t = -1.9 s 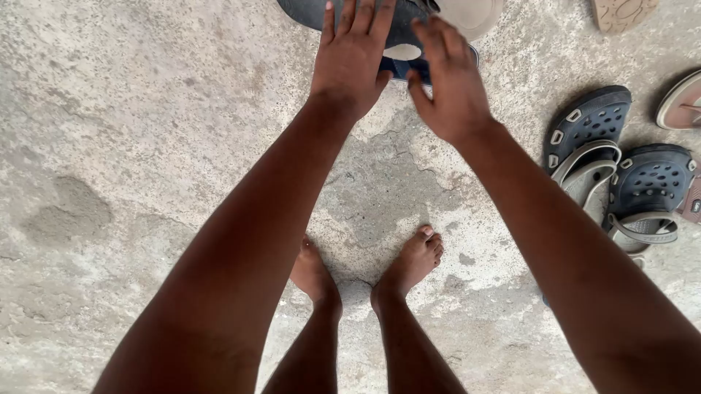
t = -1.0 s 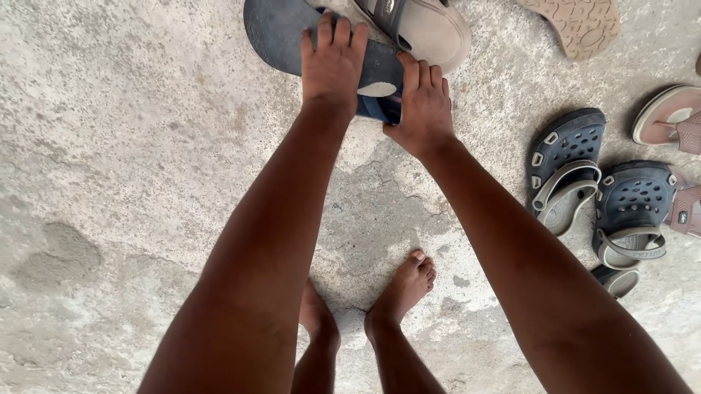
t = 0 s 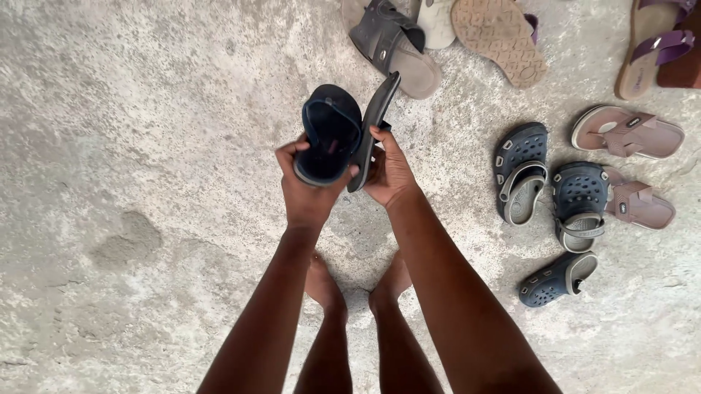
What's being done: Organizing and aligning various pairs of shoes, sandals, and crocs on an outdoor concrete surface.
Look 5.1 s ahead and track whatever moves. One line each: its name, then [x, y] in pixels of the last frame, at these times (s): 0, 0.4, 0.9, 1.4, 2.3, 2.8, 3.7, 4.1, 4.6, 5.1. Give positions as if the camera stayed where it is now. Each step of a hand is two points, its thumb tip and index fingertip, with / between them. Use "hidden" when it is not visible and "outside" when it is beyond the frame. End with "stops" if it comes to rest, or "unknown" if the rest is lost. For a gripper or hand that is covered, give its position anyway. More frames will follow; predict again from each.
navy blue flip-flop: [328, 134] [321, 140] [321, 95] [333, 35] [355, 81] [352, 95] [371, 42] [332, 67] [312, 26] outside
navy blue flip-flop: [373, 126] [367, 111] [378, 94] [360, 93] [311, 105] [305, 108] [214, 55] [139, 61] outside outside
left hand: [357, 170]/[306, 145] [320, 169]/[292, 147] [318, 141]/[282, 115] [333, 122]/[328, 110] [300, 130]/[282, 111] [297, 132]/[280, 120] [240, 99]/[218, 70] [210, 114]/[188, 66] [174, 99]/[151, 44] [225, 54]/[210, 19]
right hand: [374, 125]/[360, 135] [359, 131]/[355, 137] [354, 122]/[378, 112] [331, 124]/[370, 110] [352, 129]/[373, 111] [365, 138]/[373, 133] [382, 127]/[383, 126] [357, 150]/[357, 145] [345, 117]/[349, 113] [363, 83]/[370, 78]

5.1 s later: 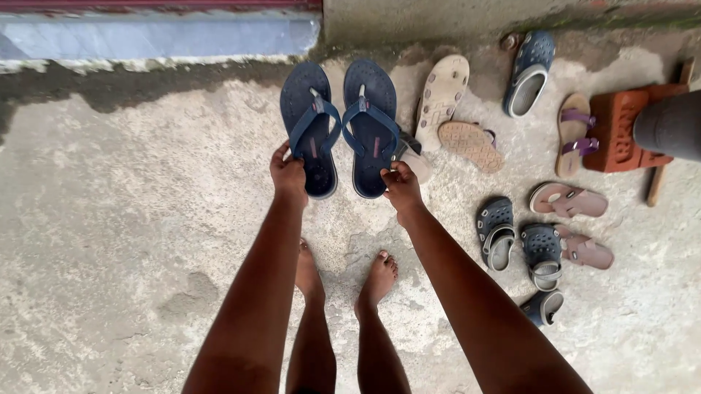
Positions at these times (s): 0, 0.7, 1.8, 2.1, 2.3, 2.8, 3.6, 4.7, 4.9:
navy blue flip-flop: [370, 127] [354, 184] [357, 177] [363, 152] [364, 134] [355, 114] [351, 108] [341, 85] [341, 85]
navy blue flip-flop: [310, 128] [322, 114] [327, 106] [327, 106] [327, 106] [327, 106] [317, 104] [302, 86] [302, 86]
left hand: [300, 160]/[291, 142] [307, 141]/[299, 127] [326, 189]/[309, 188] [342, 237]/[326, 236] [345, 232]/[336, 232] [323, 135]/[311, 125] [325, 126]/[314, 112] [367, 130]/[352, 111] [376, 132]/[361, 112]
right hand: [381, 171]/[384, 167] [370, 211]/[371, 209] [371, 205]/[374, 204] [375, 184]/[378, 181] [375, 168]/[378, 166] [368, 146]/[371, 145] [364, 142]/[367, 138] [395, 153]/[402, 142] [407, 147]/[418, 135]

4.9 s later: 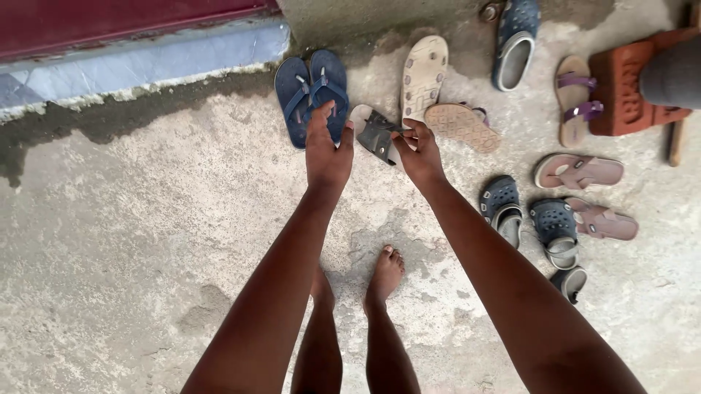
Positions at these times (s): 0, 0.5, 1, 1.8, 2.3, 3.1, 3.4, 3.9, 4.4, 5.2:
beige slide sandal with dark gray strap: [378, 136] [378, 136] [378, 136] [378, 136] [378, 136] [378, 136] [378, 136] [378, 136] [399, 121] [398, 128]
left hand: [349, 123]/[332, 105] [351, 152]/[329, 124] [407, 172]/[382, 130] [446, 181]/[423, 126] [436, 147]/[414, 97] [433, 100]/[409, 57] [427, 82]/[406, 51] [416, 100]/[398, 78] [418, 128]/[378, 105] [389, 148]/[372, 118]
right hand: [393, 135]/[404, 121] [417, 147]/[430, 124] [411, 166]/[425, 127] [447, 177]/[454, 140] [441, 151]/[453, 120] [465, 114]/[483, 97] [457, 99]/[468, 84] [441, 88]/[455, 76] [423, 87]/[455, 66] [426, 90]/[441, 74]

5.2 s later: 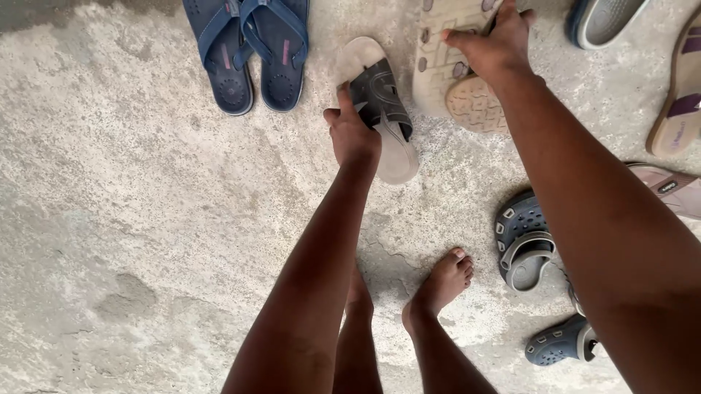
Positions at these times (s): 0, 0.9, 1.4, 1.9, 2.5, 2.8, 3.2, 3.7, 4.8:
beige slide sandal with dark gray strap: [380, 107] [387, 68] [367, 46] [360, 35] [345, 26] [349, 32] stops
beige slide sandal with dark gray strap: [451, 44] [512, 64] [512, 64] [512, 64] [512, 64] [512, 64] [512, 64] [514, 55] [493, 58]
left hand: [363, 136]/[341, 80] [359, 101]/[377, 46] [340, 86]/[329, 55] [363, 108]/[336, 59] [376, 120]/[339, 76] [399, 115]/[371, 57] [439, 114]/[421, 47] [492, 122]/[495, 57] [438, 115]/[435, 49]
right hand: [445, 39]/[481, 9] [382, 120]/[426, 63] [400, 57]/[399, 36] [398, 46]/[397, 16] [362, 64]/[386, 23] [441, 51]/[476, 10] [511, 61]/[589, 26] [506, 59]/[545, 47] [455, 69]/[499, 34]

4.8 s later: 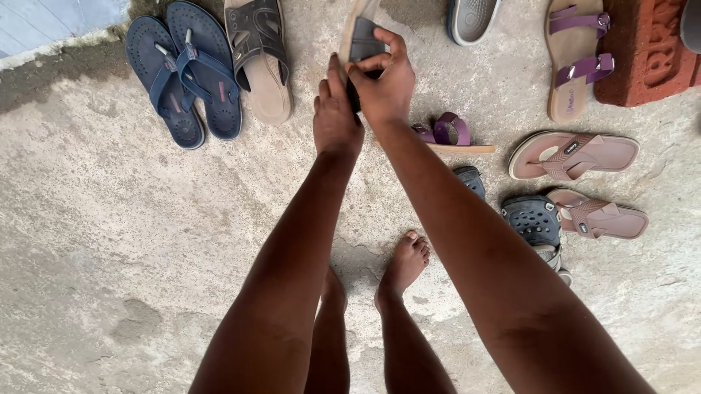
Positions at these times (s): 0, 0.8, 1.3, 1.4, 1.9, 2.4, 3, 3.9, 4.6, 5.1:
beige slide sandal with dark gray strap: [361, 55] [343, 75] [317, 56] [315, 56] [314, 55] [317, 60] [301, 21] stops
left hand: [354, 109]/[331, 55] [341, 119]/[315, 82] [318, 115]/[295, 97] [316, 116]/[295, 102] [328, 124]/[301, 96] [337, 128]/[303, 95] [342, 143]/[320, 109] [362, 242]/[322, 185] [437, 253]/[397, 180] [424, 218]/[386, 147]
right hand: [350, 68]/[378, 32] [376, 97]/[379, 68] [352, 67]/[350, 41] [350, 63]/[348, 34] [343, 62]/[346, 34] [336, 65]/[343, 28] [312, 112]/[329, 77] [356, 206]/[397, 147] [446, 228]/[465, 172] [474, 187]/[486, 166]

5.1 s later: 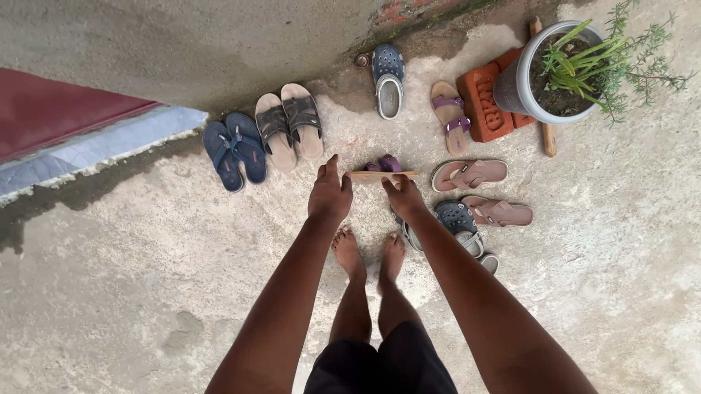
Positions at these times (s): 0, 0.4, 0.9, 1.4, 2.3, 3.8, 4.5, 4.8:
tan sandal with purple straps: [382, 170] [382, 170] [382, 170] [382, 170] [376, 169] [358, 155] [348, 137] [343, 130]
left hand: [347, 175]/[333, 155] [356, 169]/[344, 152] [373, 165]/[363, 150] [376, 165]/[367, 152] [370, 175]/[359, 167] [363, 177]/[356, 166] [344, 159]/[342, 149] [343, 153]/[339, 141]
right hand: [383, 181]/[396, 176] [394, 175]/[407, 173] [400, 161]/[410, 158] [390, 152]/[399, 153] [378, 168]/[381, 159] [365, 166]/[366, 169] [355, 153]/[359, 150] [351, 142]/[357, 138]

